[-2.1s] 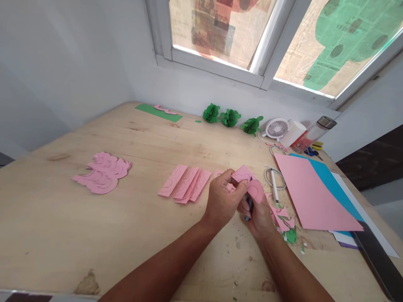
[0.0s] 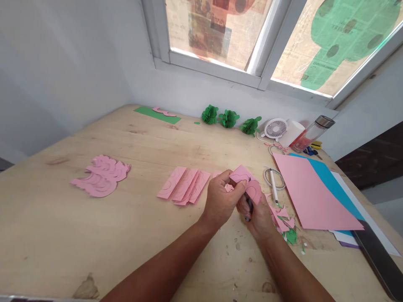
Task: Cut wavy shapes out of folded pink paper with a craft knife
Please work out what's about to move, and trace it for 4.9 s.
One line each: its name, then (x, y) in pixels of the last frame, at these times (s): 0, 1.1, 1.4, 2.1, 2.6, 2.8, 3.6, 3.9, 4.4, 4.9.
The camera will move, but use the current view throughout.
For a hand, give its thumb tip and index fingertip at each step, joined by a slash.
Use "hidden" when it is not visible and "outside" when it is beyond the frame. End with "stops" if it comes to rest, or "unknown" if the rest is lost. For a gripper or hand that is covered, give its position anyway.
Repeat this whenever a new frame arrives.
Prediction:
right hand: (248, 187)/(248, 210) (249, 187)/(247, 209) (249, 186)/(246, 210) (249, 188)/(247, 210) (247, 188)/(246, 209) (246, 189)/(246, 209) (243, 190)/(238, 198) (242, 190)/(237, 198) (244, 190)/(241, 205) (244, 189)/(245, 206)

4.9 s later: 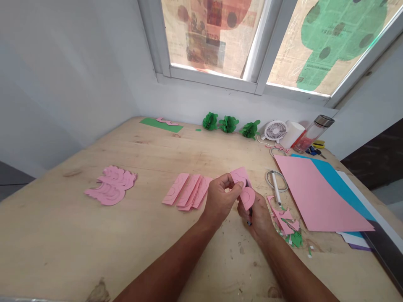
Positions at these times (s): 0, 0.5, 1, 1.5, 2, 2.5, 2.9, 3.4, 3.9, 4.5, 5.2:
small dark cutting tool: (249, 211) (249, 211) (249, 211) (249, 211) (248, 212) (249, 212) (248, 210) (248, 209) (248, 206) (246, 202) (245, 201)

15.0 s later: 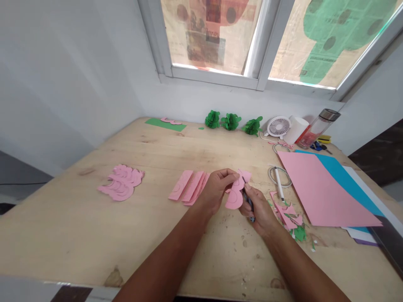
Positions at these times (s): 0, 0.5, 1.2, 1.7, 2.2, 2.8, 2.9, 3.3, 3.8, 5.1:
folded pink paper with drawn curves: (237, 188) (237, 189) (238, 189) (239, 190) (238, 190) (242, 191) stops
small dark cutting tool: (247, 199) (248, 199) (249, 200) (249, 200) (249, 201) (251, 204) (251, 208) stops
right hand: (244, 186)/(246, 201) (245, 186)/(246, 201) (246, 185)/(246, 200) (245, 185)/(247, 201) (246, 186)/(247, 202) (246, 185)/(243, 198) (246, 184)/(239, 195) (246, 185)/(238, 193) (246, 185)/(243, 198) (248, 183)/(244, 198)

